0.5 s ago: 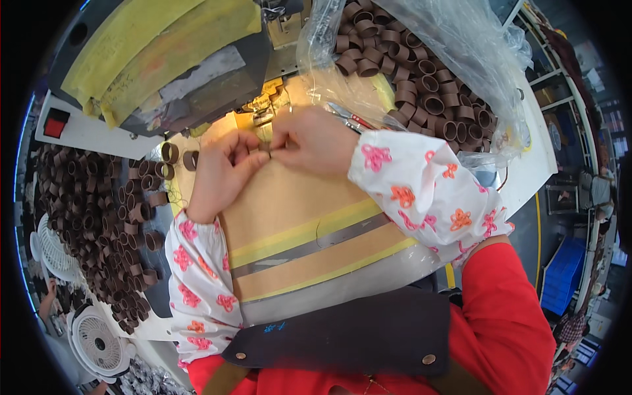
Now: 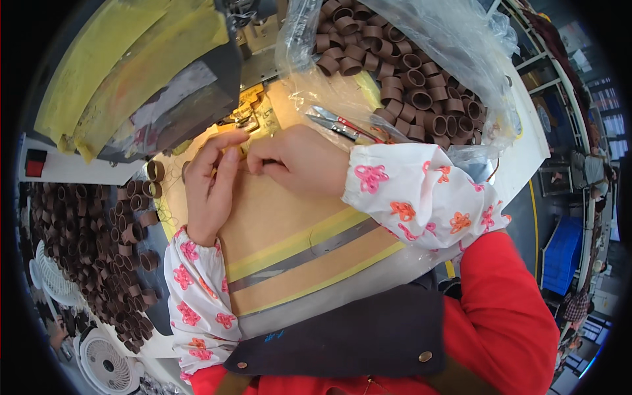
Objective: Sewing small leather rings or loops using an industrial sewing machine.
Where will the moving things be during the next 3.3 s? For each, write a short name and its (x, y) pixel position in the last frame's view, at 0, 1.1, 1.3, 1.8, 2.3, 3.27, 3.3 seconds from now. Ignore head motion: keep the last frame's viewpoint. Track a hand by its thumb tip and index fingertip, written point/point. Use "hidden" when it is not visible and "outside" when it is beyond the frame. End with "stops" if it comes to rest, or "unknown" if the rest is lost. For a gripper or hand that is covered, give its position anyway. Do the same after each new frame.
brown leather ring: hidden hidden hidden hidden hidden (319, 60) (302, 72)
left hand: (240, 148)/(245, 145) (242, 134)/(233, 133) (242, 133)/(231, 132) (240, 134)/(233, 132) (241, 134)/(231, 136) (236, 144)/(224, 130) (236, 145)/(223, 130)
right hand: (266, 173)/(257, 171) (260, 126)/(264, 121) (259, 126)/(267, 119) (253, 126)/(263, 116) (256, 126)/(265, 117) (323, 56)/(323, 52) (316, 65)/(313, 62)

